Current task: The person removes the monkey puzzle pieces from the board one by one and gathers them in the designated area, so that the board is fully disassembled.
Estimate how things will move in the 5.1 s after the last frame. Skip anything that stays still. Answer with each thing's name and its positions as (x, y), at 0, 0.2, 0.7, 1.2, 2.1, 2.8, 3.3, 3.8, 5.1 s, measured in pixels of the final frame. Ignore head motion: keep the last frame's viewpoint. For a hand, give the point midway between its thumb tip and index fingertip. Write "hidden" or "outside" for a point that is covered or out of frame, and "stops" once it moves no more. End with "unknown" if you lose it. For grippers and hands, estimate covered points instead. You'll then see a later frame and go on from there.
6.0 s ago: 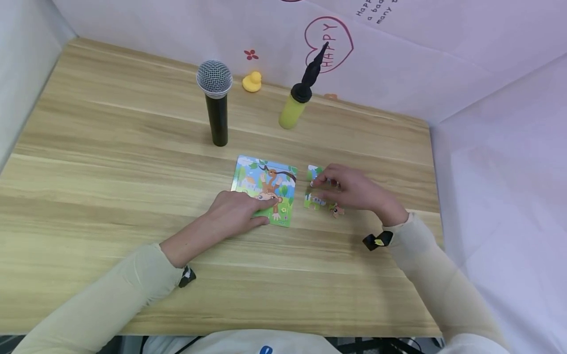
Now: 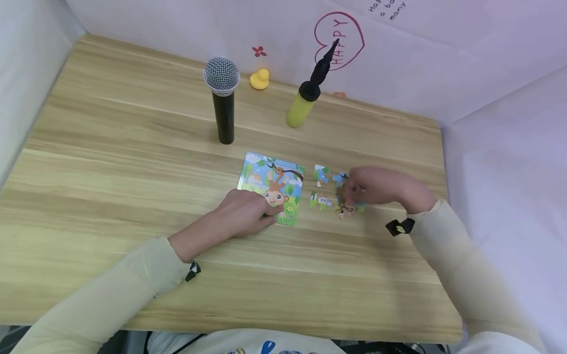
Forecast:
puzzle piece with monkey's eye and ear: (356, 204) (367, 209) (367, 210) (368, 210) hidden hidden hidden hidden (360, 205)
left hand: (285, 216) (286, 215) (285, 216) (285, 216) (269, 216) (285, 211) stops
right hand: (354, 201) (367, 209) (367, 207) (361, 200) (284, 191) (273, 190) (259, 193) (257, 192) (314, 197)

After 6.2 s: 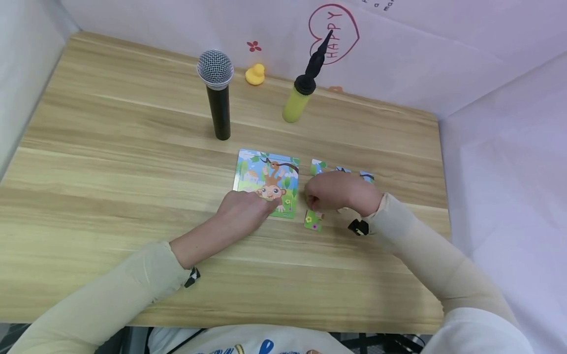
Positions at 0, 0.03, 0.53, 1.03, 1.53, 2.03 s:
right hand: (325, 205) (325, 206) (323, 207) (322, 203) (296, 187) unknown

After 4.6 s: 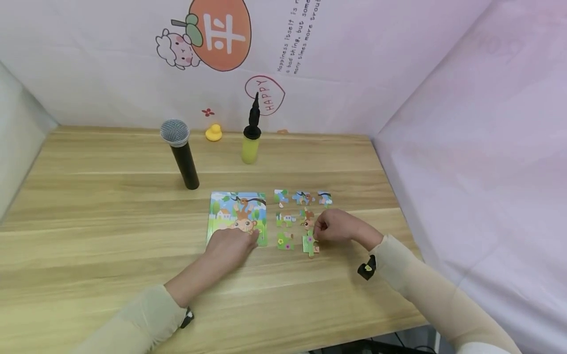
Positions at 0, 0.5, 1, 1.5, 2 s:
green corner puzzle piece with monkey's hand: (261, 238) (261, 238) (261, 238) (248, 242) hidden
left hand: (263, 241) (260, 253) (247, 248) (242, 252) unknown
right hand: (323, 236) (294, 230) (252, 240) (252, 238) unknown

